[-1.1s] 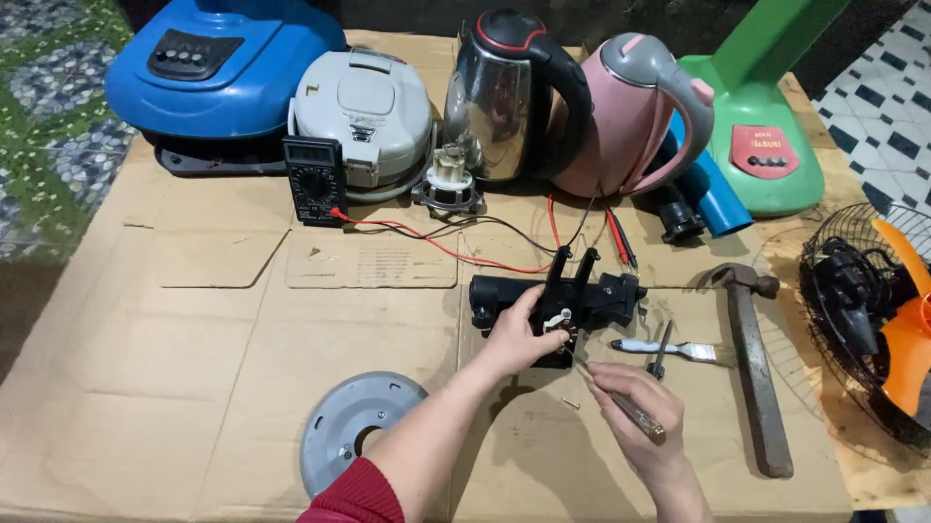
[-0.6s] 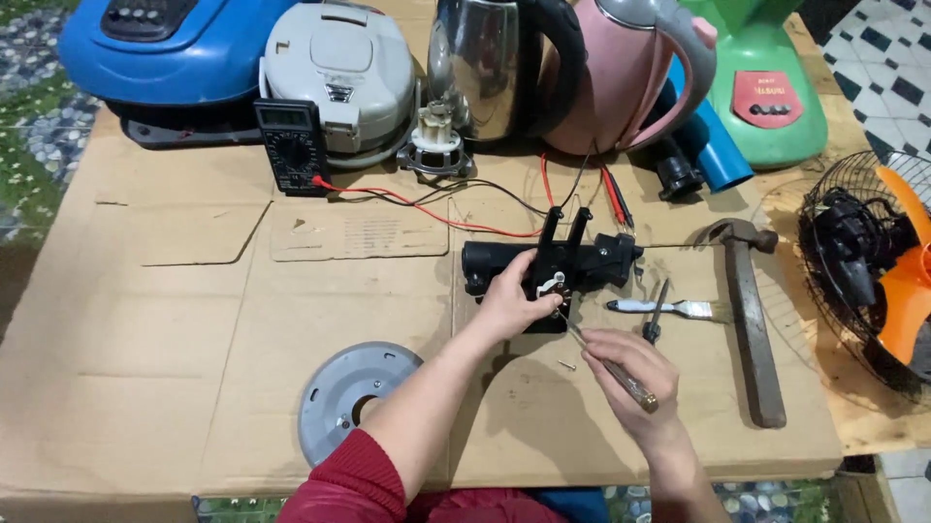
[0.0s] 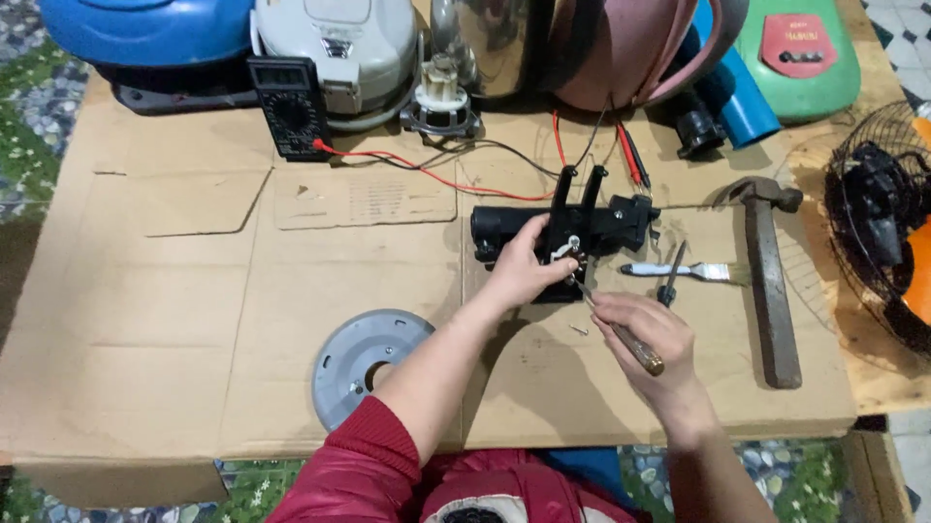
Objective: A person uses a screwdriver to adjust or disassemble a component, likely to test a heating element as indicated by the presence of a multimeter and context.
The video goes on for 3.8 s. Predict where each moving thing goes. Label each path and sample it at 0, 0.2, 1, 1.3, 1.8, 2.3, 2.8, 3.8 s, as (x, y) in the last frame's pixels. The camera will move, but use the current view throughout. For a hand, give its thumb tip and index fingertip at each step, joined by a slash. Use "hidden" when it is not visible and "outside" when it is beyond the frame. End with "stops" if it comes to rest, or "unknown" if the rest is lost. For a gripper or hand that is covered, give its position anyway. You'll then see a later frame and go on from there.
screwdriver with translucent amber handle: (626, 336) (631, 340) (636, 336) (642, 340) (633, 340) (633, 340) (656, 302) (640, 315)
right hand: (588, 314)/(591, 317) (591, 315)/(593, 318) (606, 318)/(601, 319) (612, 325)/(603, 324) (604, 331)/(593, 324) (613, 334)/(591, 323) (607, 295)/(621, 284) (591, 296)/(616, 297)

